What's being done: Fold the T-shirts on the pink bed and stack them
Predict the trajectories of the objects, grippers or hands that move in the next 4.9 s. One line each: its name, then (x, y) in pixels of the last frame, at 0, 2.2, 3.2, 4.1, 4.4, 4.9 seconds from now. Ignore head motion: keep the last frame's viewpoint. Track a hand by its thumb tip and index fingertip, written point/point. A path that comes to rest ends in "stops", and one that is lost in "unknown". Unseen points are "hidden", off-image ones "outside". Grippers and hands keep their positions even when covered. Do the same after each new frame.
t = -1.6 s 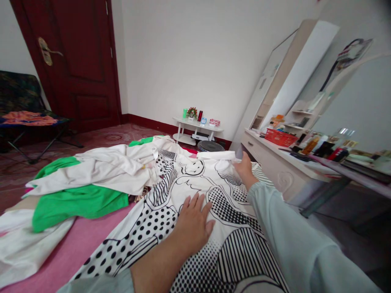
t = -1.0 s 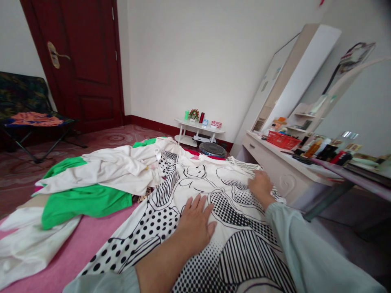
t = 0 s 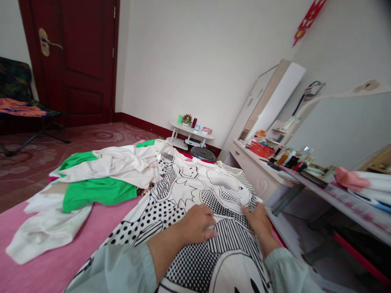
black-and-white patterned T-shirt: (211, 243) (188, 228) (183, 238) (211, 238) (216, 240) (206, 224)
left hand: (217, 237)/(215, 228) (178, 148)/(174, 146) (121, 253)/(112, 251) outside (214, 229)/(218, 225) (204, 209)/(198, 195)
right hand: (244, 205)/(256, 202) (190, 198)/(195, 189) (192, 184)/(194, 179) (210, 176)/(209, 173) (209, 179)/(208, 175) (216, 179)/(215, 175)

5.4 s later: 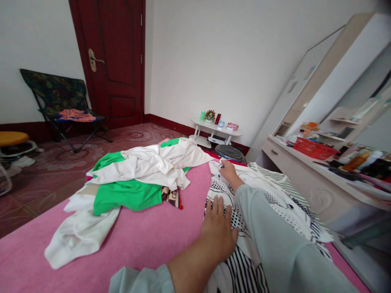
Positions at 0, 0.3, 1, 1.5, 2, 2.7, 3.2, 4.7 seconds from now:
black-and-white patterned T-shirt: (244, 236) (244, 237) (245, 237) (245, 239) (254, 243) (258, 247) (254, 247) (260, 268)
left hand: (242, 228)/(231, 206) (241, 227)/(231, 205) (241, 227)/(231, 205) (241, 227)/(231, 205) (242, 227)/(231, 206) (241, 229)/(237, 211) (240, 228)/(239, 213) (254, 241)/(259, 234)
right hand: (221, 170)/(219, 162) (223, 169)/(224, 170) (230, 164)/(230, 158) (222, 163)/(226, 154) unknown

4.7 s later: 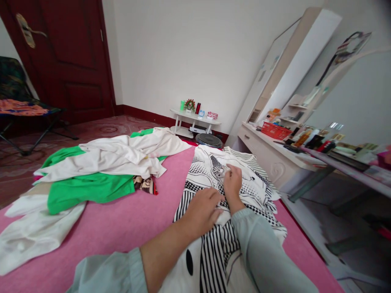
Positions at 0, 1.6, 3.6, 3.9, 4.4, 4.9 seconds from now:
black-and-white patterned T-shirt: (225, 228) (229, 231) (213, 231) (209, 219) (207, 215) (207, 219)
left hand: (219, 208)/(223, 202) (211, 204)/(206, 187) (201, 171)/(204, 170) (206, 179)/(209, 173) (205, 183)/(217, 173) (207, 177)/(205, 169)
right hand: (229, 171)/(226, 164) (250, 151)/(254, 146) outside (231, 171)/(230, 172) (221, 163)/(221, 162) (216, 170)/(217, 165)

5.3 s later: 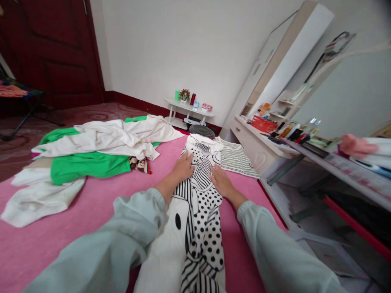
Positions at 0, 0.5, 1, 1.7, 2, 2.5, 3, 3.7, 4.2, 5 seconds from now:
black-and-white patterned T-shirt: (194, 208) (189, 227) (193, 241) (194, 253) (191, 249) (202, 290) (206, 204) (199, 191) (199, 192) (200, 197)
left hand: (194, 167)/(193, 154) (184, 200)/(195, 185) (189, 215)/(193, 218) (180, 255)/(191, 257) (147, 259)/(163, 258) outside (181, 172)/(177, 163) (180, 190)/(179, 182) (179, 188)/(179, 184) (174, 230)/(179, 215)
right hand: (209, 175)/(211, 166) (222, 213)/(218, 197) (233, 264)/(225, 268) outside outside/(219, 283) unknown

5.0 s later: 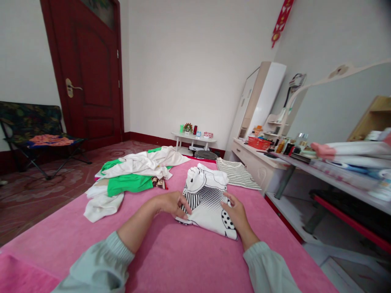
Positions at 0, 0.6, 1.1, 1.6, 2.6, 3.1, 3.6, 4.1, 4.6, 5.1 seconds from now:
black-and-white patterned T-shirt: (206, 202) (207, 203) (207, 201) (205, 202) (206, 198) (209, 201) (209, 201) (210, 202) (209, 201) (202, 193)
left hand: (189, 220)/(192, 215) (196, 184)/(193, 176) (194, 185)/(194, 183) (193, 181)/(192, 185) (191, 183)/(189, 184) (188, 183)/(188, 181) (188, 183)/(193, 181) (205, 187)/(201, 182) (204, 188)/(201, 183) (192, 183)/(194, 178)
right hand: (222, 201)/(223, 194) (222, 204)/(220, 201) (206, 174)/(204, 173) (195, 168)/(196, 167) (198, 157)/(198, 158) (213, 166)/(213, 166) (221, 172)/(224, 173) (224, 172)/(226, 170) (223, 177)/(224, 181) (195, 201)/(196, 198)

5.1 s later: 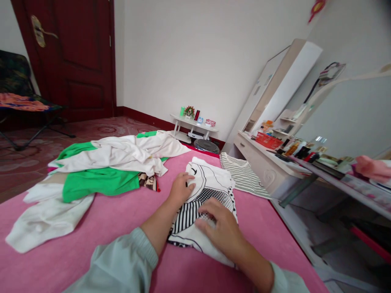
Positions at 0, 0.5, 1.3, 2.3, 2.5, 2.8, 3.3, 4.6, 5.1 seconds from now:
black-and-white patterned T-shirt: (206, 203) (211, 209) (213, 210) (214, 210) (221, 230) (217, 241) (213, 231) (211, 233) (203, 198)
left hand: (193, 184)/(195, 178) (197, 181)/(196, 173) (192, 210)/(190, 195) (212, 260)/(220, 264) outside (226, 245)/(229, 231) (222, 236)/(217, 208) (206, 276)/(205, 252) (217, 194)/(211, 198)
right hand: (198, 220)/(199, 215) (192, 245)/(189, 248) (191, 252)/(189, 256) (243, 267)/(238, 259) outside (232, 222)/(226, 215) (222, 209)/(225, 195) (186, 178)/(197, 179) (212, 154)/(210, 156)

